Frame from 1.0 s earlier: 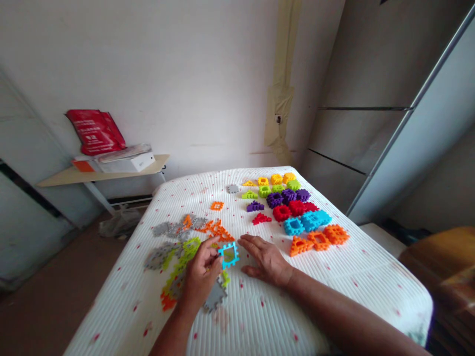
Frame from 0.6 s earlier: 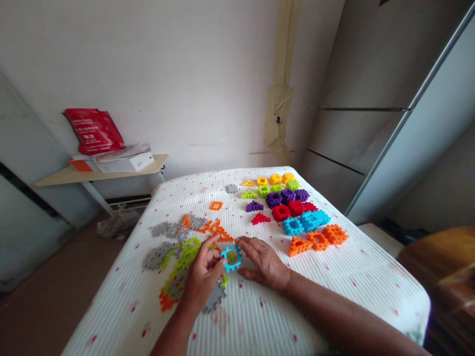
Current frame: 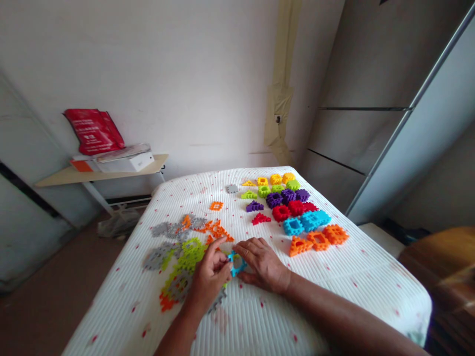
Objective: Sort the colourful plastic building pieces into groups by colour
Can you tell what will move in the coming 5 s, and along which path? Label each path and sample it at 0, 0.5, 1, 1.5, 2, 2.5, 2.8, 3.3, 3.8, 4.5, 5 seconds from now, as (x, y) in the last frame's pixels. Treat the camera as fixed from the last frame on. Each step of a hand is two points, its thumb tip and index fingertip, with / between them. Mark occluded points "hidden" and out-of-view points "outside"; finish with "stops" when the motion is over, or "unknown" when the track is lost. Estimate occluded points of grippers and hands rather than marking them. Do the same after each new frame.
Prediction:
blue square frame piece: (236, 263) (265, 239) (291, 221) stops
left hand: (231, 263)/(226, 240) (225, 258)/(222, 240) (225, 258)/(223, 243) (225, 258)/(223, 243) (225, 259)/(223, 244) (212, 253)/(210, 240) (203, 250)/(199, 239) (192, 253)/(193, 249) (206, 259)/(206, 250) (204, 258)/(206, 251) (201, 251)/(204, 249)
right hand: (238, 276)/(232, 250) (268, 250)/(262, 230) (297, 227)/(287, 217) (298, 230)/(291, 224) (299, 233)/(291, 223) (300, 232)/(292, 224) (299, 232)/(293, 224) (288, 231)/(281, 223) (251, 258)/(253, 261) (250, 255)/(251, 259) (250, 254)/(251, 259)

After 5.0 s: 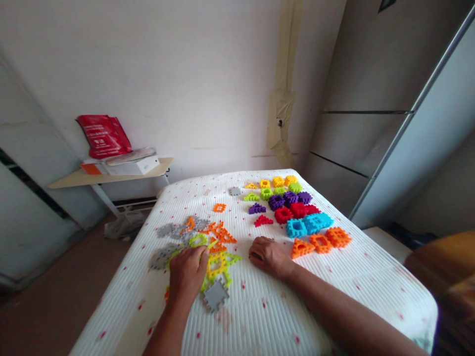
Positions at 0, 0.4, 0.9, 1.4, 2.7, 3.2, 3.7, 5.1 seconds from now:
lime green lattice square piece: (204, 253) (229, 252) (238, 257) (237, 258) hidden hidden hidden (296, 185)
left hand: (205, 251)/(207, 249) (222, 254)/(225, 263) (232, 261)/(231, 272) (235, 261)/(231, 273) (216, 255)/(216, 256) (217, 255)/(217, 255) (209, 251)/(212, 248) (198, 243)/(198, 243)
right hand: (252, 255)/(253, 260) (246, 266)/(242, 238) (243, 269)/(238, 244) (238, 272)/(235, 247) (285, 192)/(277, 183) unknown

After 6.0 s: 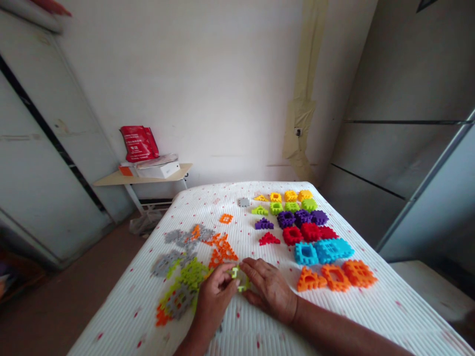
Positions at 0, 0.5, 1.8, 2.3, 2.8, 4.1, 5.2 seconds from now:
lime green square frame piece: (240, 278) (242, 279) hidden hidden (275, 205) stops
yellow square frame piece: (213, 283) (213, 283) (213, 283) (213, 283) (213, 283) (213, 283) (218, 273)
left hand: (237, 279)/(236, 267) (235, 279)/(236, 262) (225, 273)/(225, 264) (225, 272)/(226, 264) (199, 262)/(198, 255) (197, 269)/(207, 262) (214, 270)/(211, 271)

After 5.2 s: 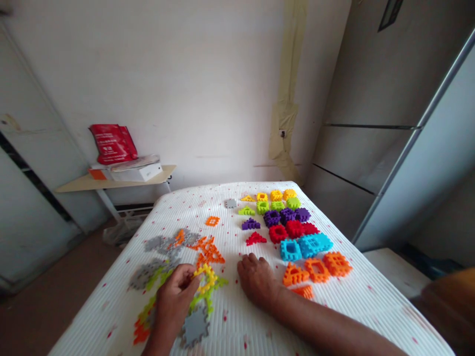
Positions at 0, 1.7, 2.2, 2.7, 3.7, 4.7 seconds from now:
yellow square frame piece: (204, 279) hidden hidden (261, 196) stops
left hand: (199, 276)/(196, 277) (195, 271)/(192, 267) (192, 272)/(191, 270) (191, 271)/(191, 270) (166, 278)/(171, 273) (174, 280)/(172, 276)

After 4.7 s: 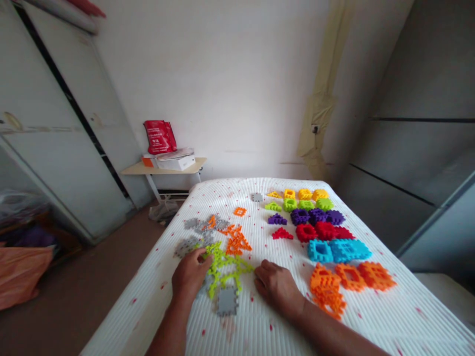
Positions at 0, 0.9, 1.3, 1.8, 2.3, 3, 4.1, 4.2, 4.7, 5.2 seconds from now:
lime green triangle piece: (213, 249) (216, 246) (223, 257) (239, 264) (245, 266) (245, 268) (243, 267) (242, 268) (242, 278) (242, 282)
left hand: (208, 256)/(207, 252) (208, 253)/(210, 252) (212, 254)/(214, 251) (229, 264)/(236, 265) (235, 267)/(239, 265) (237, 267)/(239, 269) (235, 264)/(241, 258) (235, 263)/(241, 258) (239, 268)/(243, 257) (241, 271)/(245, 255)
right hand: (260, 278)/(260, 283) (259, 278)/(259, 281) (261, 278)/(260, 282) (253, 282)/(246, 267) (254, 277)/(248, 271) (253, 281)/(250, 275) (256, 280)/(248, 275) (258, 277)/(250, 269) (251, 283)/(247, 273) (249, 290)/(243, 272)

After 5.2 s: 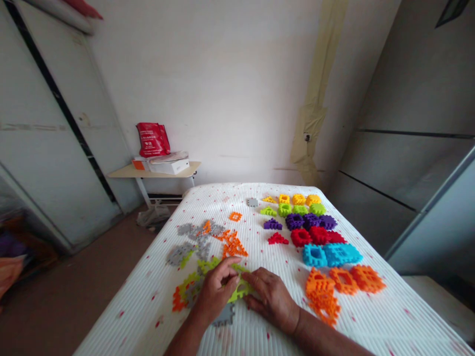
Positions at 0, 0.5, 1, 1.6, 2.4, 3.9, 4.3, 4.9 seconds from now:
lime green triangle piece: (239, 290) (242, 288) (242, 290) (256, 264) (280, 214) hidden hidden (268, 211)
left hand: (237, 278)/(242, 261) (237, 284)/(242, 261) (237, 286)/(243, 261) (225, 269)/(231, 265) (221, 265)/(226, 264) (220, 264)/(224, 263) (203, 262)/(207, 257) (210, 270)/(206, 263)
right hand: (245, 297)/(240, 278) (245, 298)/(240, 275) (245, 299)/(239, 278) (261, 270)/(257, 253) (281, 222)/(281, 211) unknown

